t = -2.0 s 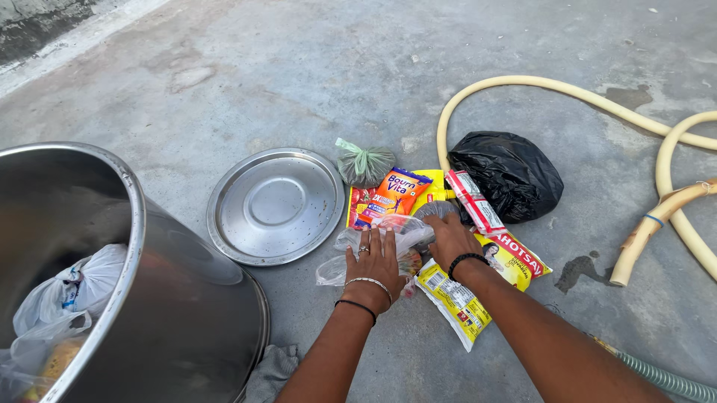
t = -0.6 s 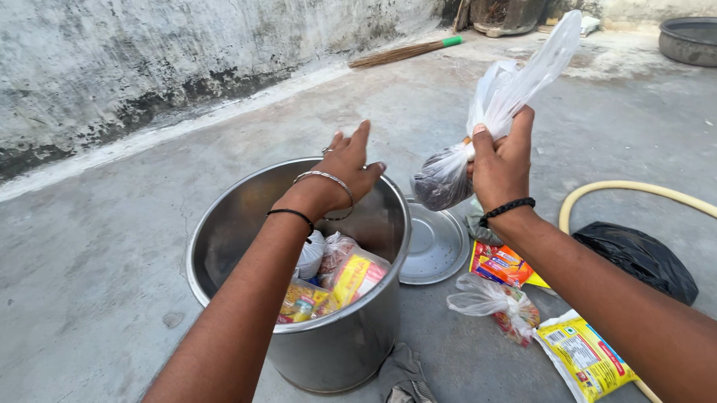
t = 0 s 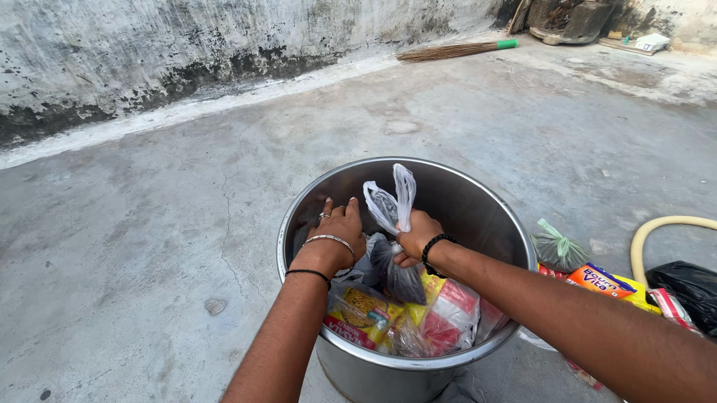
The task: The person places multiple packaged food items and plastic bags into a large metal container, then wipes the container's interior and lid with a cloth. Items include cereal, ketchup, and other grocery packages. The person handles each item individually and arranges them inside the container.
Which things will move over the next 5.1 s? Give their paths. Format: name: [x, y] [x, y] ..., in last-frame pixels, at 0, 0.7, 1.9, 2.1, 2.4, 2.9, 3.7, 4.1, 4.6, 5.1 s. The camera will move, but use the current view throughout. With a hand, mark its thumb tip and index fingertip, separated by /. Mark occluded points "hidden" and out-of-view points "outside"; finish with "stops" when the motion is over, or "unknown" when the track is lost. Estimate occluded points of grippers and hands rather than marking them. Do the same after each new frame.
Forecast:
white plastic bag of dark grains: [397, 266] [378, 271] [388, 261] [384, 291] [395, 281] stops
orange Bournvita packet: [599, 283] [599, 283] [599, 283] [599, 283] [599, 283] [599, 283] [599, 283] [603, 291] [622, 296] [669, 221]
left hand: [356, 236]/[350, 197] [364, 255]/[358, 244] [357, 267]/[353, 255] [354, 272]/[351, 257] [372, 267]/[366, 217] [506, 239]/[506, 178] [594, 333]/[574, 296] [574, 332]/[555, 298] [579, 318]/[548, 285] [625, 199]/[615, 212]
right hand: [401, 235]/[396, 226] [386, 270]/[391, 266] [377, 306]/[370, 305] [372, 280]/[360, 288] [393, 257]/[385, 226] [516, 215]/[522, 183] [598, 319]/[596, 324] [573, 316]/[579, 331] [628, 296]/[617, 298] [697, 236]/[695, 240]

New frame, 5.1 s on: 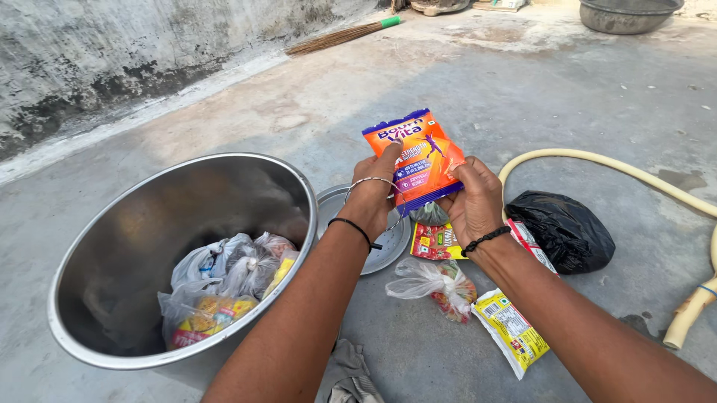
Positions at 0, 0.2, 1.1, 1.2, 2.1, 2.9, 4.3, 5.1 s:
orange Bournvita packet: [416, 160] [335, 139] [241, 237] [263, 246] [304, 264] [278, 253] stops
slim red and white packet: [531, 245] [531, 245] [531, 245] [531, 245] [531, 245] [531, 245] [523, 236] [246, 166]
left hand: [397, 149]/[404, 162] [328, 127]/[327, 131] [236, 230]/[218, 233] [253, 234]/[238, 236] [287, 285]/[299, 245] [378, 181]/[368, 127] [472, 274]/[469, 229] [200, 194]/[171, 165]
right hand: [454, 167]/[454, 171] [381, 158]/[375, 146] [260, 195]/[265, 188] [261, 194]/[265, 188] [264, 202]/[268, 206] [387, 176]/[382, 154] [529, 263]/[547, 235] [257, 184]/[268, 167]

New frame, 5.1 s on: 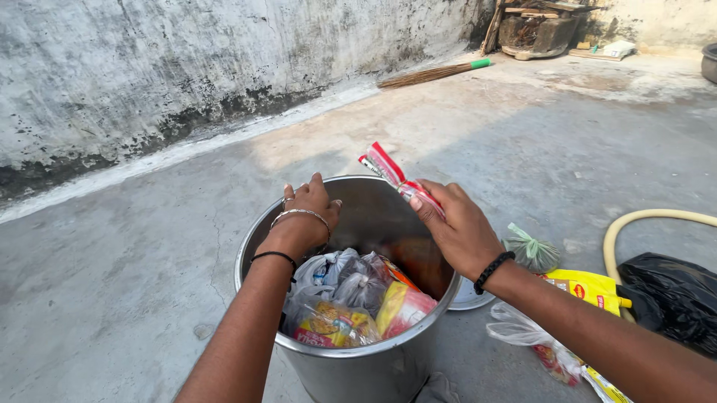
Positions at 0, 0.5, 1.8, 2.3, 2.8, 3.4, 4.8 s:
slim red and white packet: [403, 182] [371, 240] [365, 258] stops
clear bag of colourful snacks: [547, 347] [547, 347] [547, 347] [538, 345] [537, 263] [394, 194] [341, 264]
left hand: [342, 201]/[318, 172] [326, 246]/[316, 216] [527, 239]/[525, 183] [538, 350]/[532, 308] [550, 329]/[539, 276] [362, 192]/[357, 167] [310, 249]/[304, 218]
right hand: [416, 201]/[418, 186] [375, 244]/[384, 234] [549, 228]/[544, 216] [554, 357]/[548, 319] [552, 278]/[574, 271] [398, 168]/[420, 161] [291, 302]/[297, 298]

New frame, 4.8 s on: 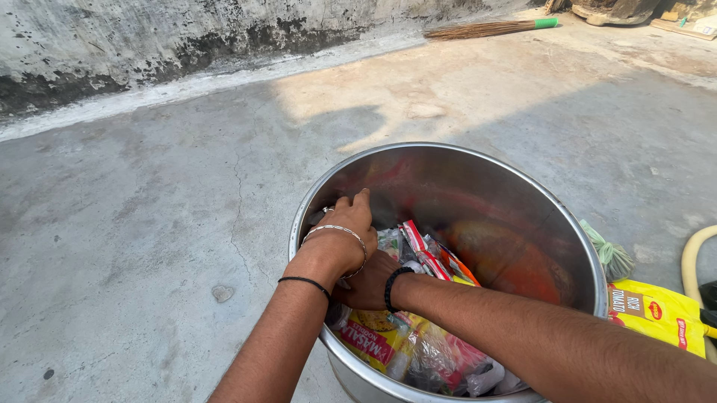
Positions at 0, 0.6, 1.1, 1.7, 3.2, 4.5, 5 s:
clear bag of colourful snacks: [387, 246] [347, 295] [389, 240] [385, 251] [387, 238] [363, 267] [363, 267]
left hand: [366, 234]/[359, 192] [360, 248]/[359, 228] [355, 248]/[353, 219] [360, 252]/[355, 221] [360, 256]/[358, 227] [687, 265]/outside [601, 305]/[590, 260]
right hand: [333, 293]/[338, 285] [363, 281]/[367, 271] [342, 279]/[348, 269] [333, 289]/[326, 285] [364, 300]/[359, 294] [686, 240]/[687, 220] [640, 279]/[640, 264]

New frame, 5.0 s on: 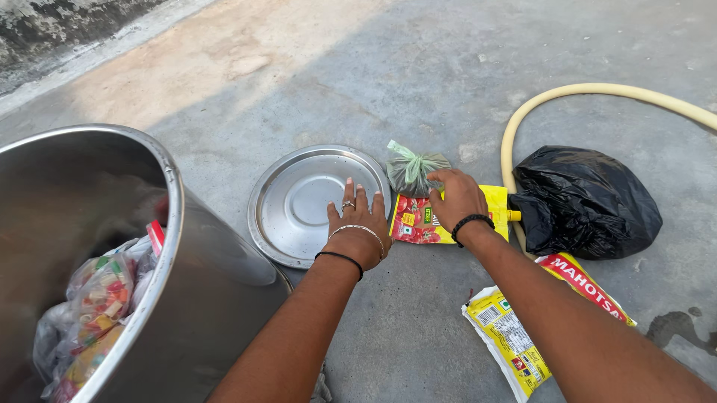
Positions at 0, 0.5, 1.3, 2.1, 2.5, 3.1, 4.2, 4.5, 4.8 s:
knotted green bag of spices: [416, 172] [425, 166] [422, 181] [175, 125] [98, 298] [172, 292] [137, 292] [126, 309] [126, 309]
left hand: [389, 237]/[375, 193] [388, 239]/[374, 200] [392, 237]/[378, 195] [49, 154]/[69, 142] [14, 213]/[24, 192] [63, 245]/[59, 216] [54, 287]/[77, 266] [43, 255]/[56, 223] [105, 174]/[92, 108]
right hand: [434, 193]/[432, 177] [406, 189]/[419, 148] [430, 168]/[437, 167] [172, 40]/[199, 22] [98, 260]/[108, 248] [160, 267]/[172, 263] [122, 366]/[126, 294] [71, 319]/[85, 268] [142, 209]/[132, 175]

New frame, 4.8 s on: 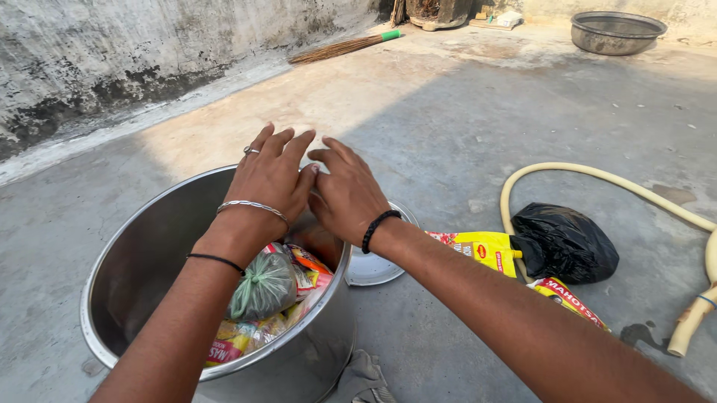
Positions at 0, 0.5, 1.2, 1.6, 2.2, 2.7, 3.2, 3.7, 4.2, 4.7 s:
yellow Maggi ketchup pouch: [473, 251] [473, 239] [461, 240] [467, 250] [489, 237] [376, 142] [244, 240] [265, 284] [248, 316] [251, 324]
left hand: [311, 170]/[308, 135] [474, 270]/[462, 241] [463, 272]/[451, 249] [452, 269]/[439, 246] [453, 262]/[442, 232] [311, 103]/[295, 96] [176, 221]/[189, 211] [163, 205]/[138, 185] [190, 225]/[191, 214] [209, 259]/[212, 255]
right hand: [312, 195]/[310, 175] [507, 249]/[514, 247] [488, 254]/[498, 259] [498, 264]/[505, 267] [520, 235]/[519, 235] [425, 122]/[414, 112] [248, 168]/[248, 149] [234, 242]/[237, 246] [228, 298]/[233, 290] [272, 285]/[259, 267]

